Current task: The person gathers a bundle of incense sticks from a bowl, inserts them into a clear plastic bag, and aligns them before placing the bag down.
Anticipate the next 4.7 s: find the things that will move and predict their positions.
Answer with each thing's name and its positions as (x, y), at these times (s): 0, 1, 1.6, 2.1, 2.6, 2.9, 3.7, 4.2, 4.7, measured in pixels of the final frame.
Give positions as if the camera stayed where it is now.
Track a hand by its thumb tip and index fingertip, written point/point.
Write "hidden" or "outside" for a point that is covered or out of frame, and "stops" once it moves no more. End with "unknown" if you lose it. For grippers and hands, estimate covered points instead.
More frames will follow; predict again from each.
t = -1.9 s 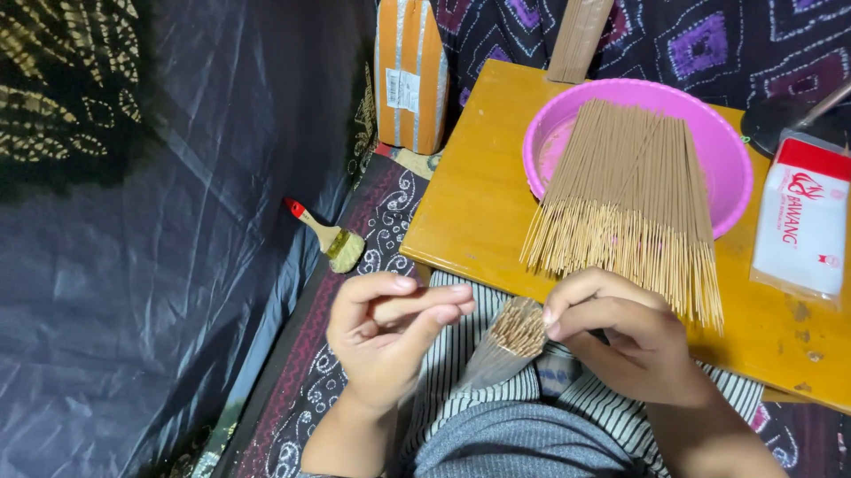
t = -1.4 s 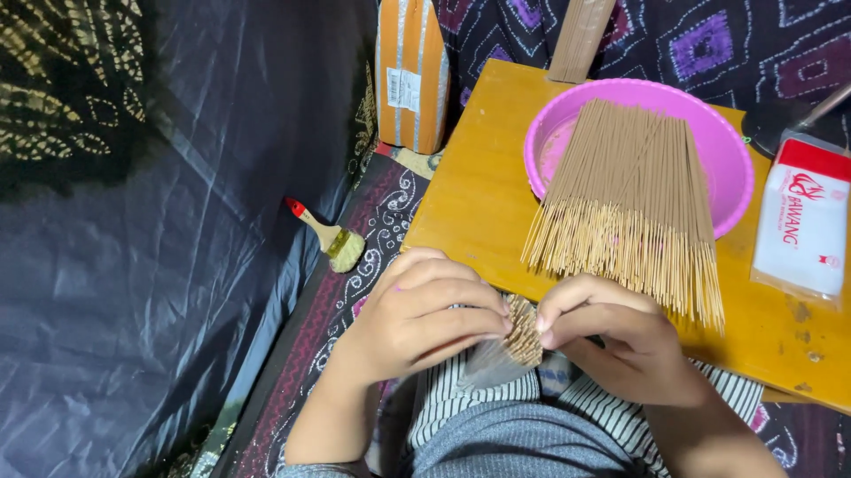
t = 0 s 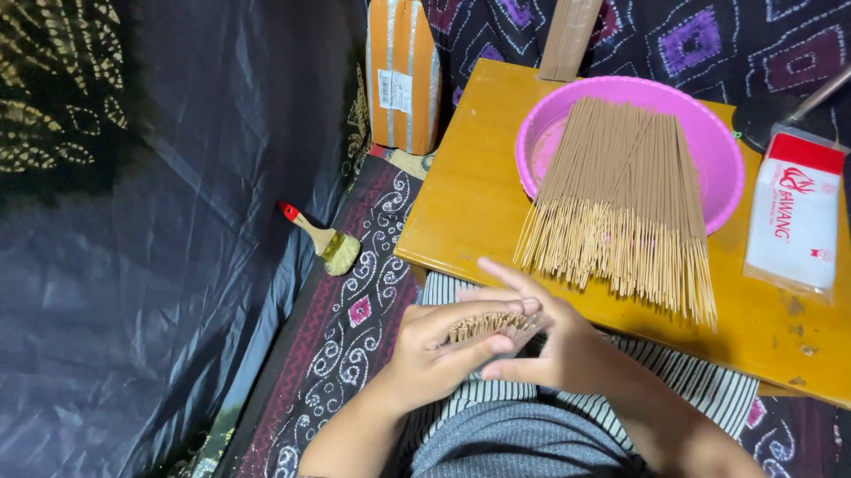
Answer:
bagged bundle of incense sticks: (487, 335) (493, 289) (484, 295) (470, 294) (463, 262) (455, 72) outside outside outside
left hand: (513, 340)/(512, 307) (485, 362)/(484, 333) (484, 341)/(478, 323) (478, 347)/(474, 328) (470, 331)/(466, 316) (465, 264)/(452, 217) (560, 24)/(562, 3) (557, 21)/outside (563, 34)/outside
right hand: (484, 379)/(486, 263) (483, 332)/(486, 301) (478, 324)/(478, 310) (472, 328)/(472, 315) (493, 314)/(487, 299) (520, 226)/(506, 199) (575, 15)/outside (581, 12)/(588, 5) (637, 42)/(635, 28)

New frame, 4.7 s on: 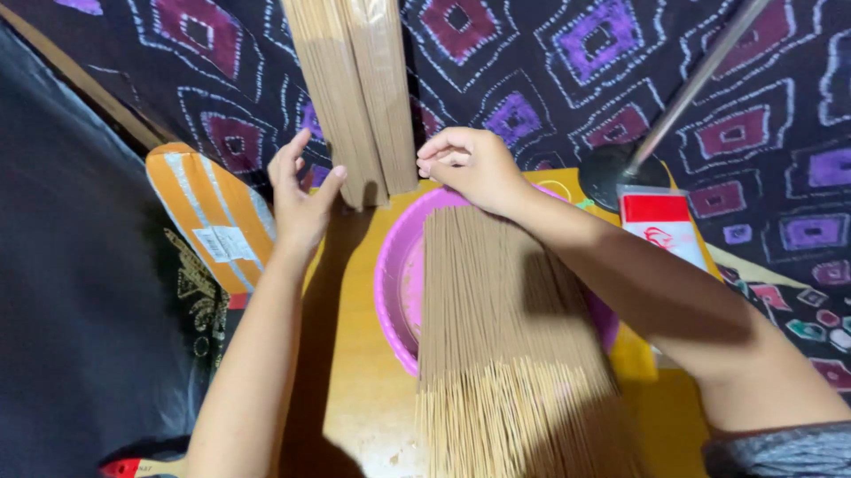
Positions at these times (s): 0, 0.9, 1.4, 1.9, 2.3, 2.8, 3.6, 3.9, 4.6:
clear plastic bag: hidden hidden hidden hidden hidden hidden outside outside (507, 270)
left hand: (345, 172)/(308, 133) (655, 337)/(678, 295) (661, 323)/(677, 317) (650, 322)/(661, 316) (660, 325)/(667, 326) (652, 327)/(662, 331) (659, 335)/(658, 336) (715, 363)/(714, 364) (390, 311)/(375, 298)
right hand: (430, 170)/(421, 154) (693, 362)/(692, 343) (681, 341)/(679, 325) (689, 332)/(682, 324) (690, 332)/(688, 322) (694, 350)/(710, 364) outside outside (663, 236)/(703, 206)

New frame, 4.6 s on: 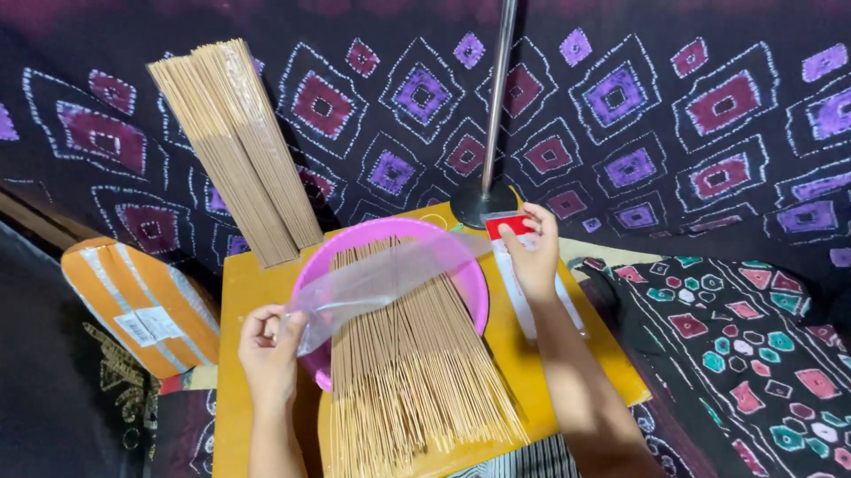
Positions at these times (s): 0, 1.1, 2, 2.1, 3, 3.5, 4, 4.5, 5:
clear plastic bag: (388, 275) (371, 262) (409, 253) (408, 251) (390, 244) (403, 276) (396, 275) (403, 310) (427, 347)
left hand: (298, 320)/(285, 312) (376, 300)/(382, 285) (381, 304)/(378, 298) (377, 308)/(373, 301) (375, 304)/(386, 309) (388, 327)/(385, 339) (406, 347)/(385, 348) (414, 395)/(413, 384) (428, 419)/(427, 415)
right hand: (504, 233)/(525, 207) (406, 305)/(408, 299) (405, 304)/(402, 302) (413, 303)/(405, 299) (429, 302)/(425, 302) (434, 353)/(421, 320) (418, 336)/(426, 322) (431, 377)/(437, 352) (472, 397)/(475, 395)

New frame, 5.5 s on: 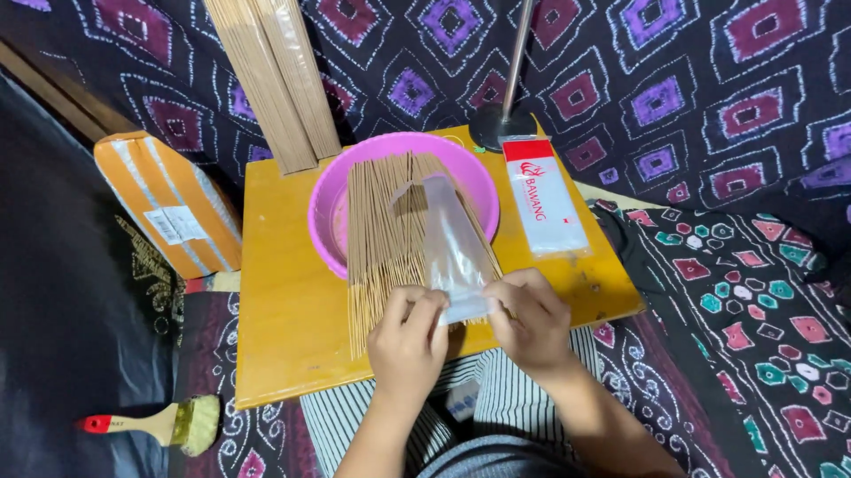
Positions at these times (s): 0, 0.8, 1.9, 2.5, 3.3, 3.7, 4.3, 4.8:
left hand: (440, 311)/(439, 299) (466, 316)/(465, 318) (448, 315)/(436, 326) (451, 322)/(449, 329) (451, 322)/(453, 324) (444, 313)/(443, 325) (426, 299)/(431, 324) (421, 305)/(409, 355)
right hand: (490, 301)/(485, 291) (483, 308)/(489, 308) (503, 295)/(524, 317) (491, 307)/(510, 314) (492, 302)/(499, 297) (493, 292)/(501, 305) (487, 285)/(489, 321) (487, 305)/(492, 339)

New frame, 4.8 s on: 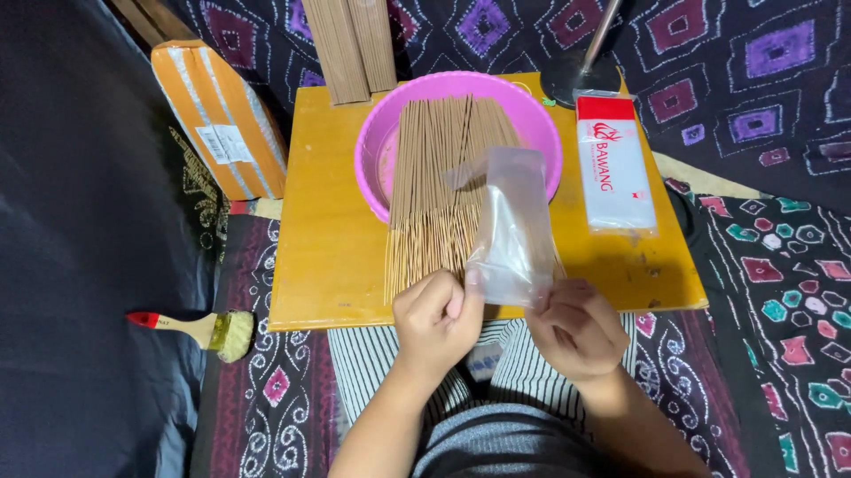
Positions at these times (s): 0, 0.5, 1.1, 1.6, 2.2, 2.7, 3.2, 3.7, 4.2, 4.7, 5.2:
clear plastic bag: (512, 226) (436, 227) (193, 254) (343, 279) (331, 286) (326, 293) (300, 205) (321, 157) (335, 153) stops
single incense stick: hidden hidden hidden hidden hidden hidden hidden hidden hidden (545, 113) (536, 129)
left hand: (468, 273)/(448, 323) (515, 318)/(535, 297) (285, 346)/(288, 337) (451, 307)/(463, 268) (431, 330)/(437, 264) (424, 327)/(439, 277) (363, 213)/(366, 164) (400, 179)/(403, 131) (411, 172)/(410, 140) (417, 174)/(408, 137) (413, 162)/(401, 132)
right hand: (540, 283)/(539, 321) (531, 311)/(550, 311) (492, 359)/(479, 341) (467, 333)/(448, 313) (450, 347)/(427, 329) (439, 359)/(423, 338) (500, 242)/(488, 235) (484, 230)/(459, 234) (471, 222)/(464, 221) (593, 145)/(659, 144) (645, 119)/(704, 110)

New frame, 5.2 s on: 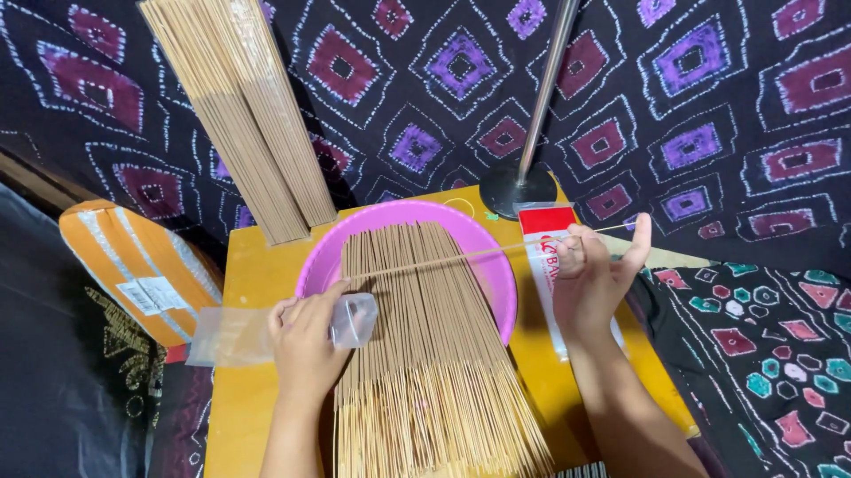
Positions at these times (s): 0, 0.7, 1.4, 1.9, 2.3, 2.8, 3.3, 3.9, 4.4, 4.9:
clear plastic bag: (269, 333) (274, 336) (288, 329) (300, 337) (305, 332) (314, 329) (308, 333) (227, 284) (238, 332) (288, 314)
single incense stick: (485, 252) (520, 264) (369, 321) (345, 340) (355, 328) (357, 308) (346, 318) (234, 272) (265, 328) (328, 324)
left hand: (362, 313)/(344, 285) (360, 319)/(348, 282) (373, 332)/(371, 303) (395, 344)/(401, 319) (390, 345)/(378, 300) (387, 340)/(390, 335) (387, 332)/(375, 311) (205, 303)/(215, 297) (269, 308)/(294, 311) (340, 299)/(344, 294)
right hand: (590, 240)/(643, 218) (606, 246)/(681, 218) (473, 311)/(472, 305) (446, 339)/(438, 331) (463, 320)/(463, 313) (468, 311)/(471, 307) (455, 318)/(453, 313) (489, 290)/(475, 292) (458, 342)/(444, 359) (443, 386)/(437, 392)

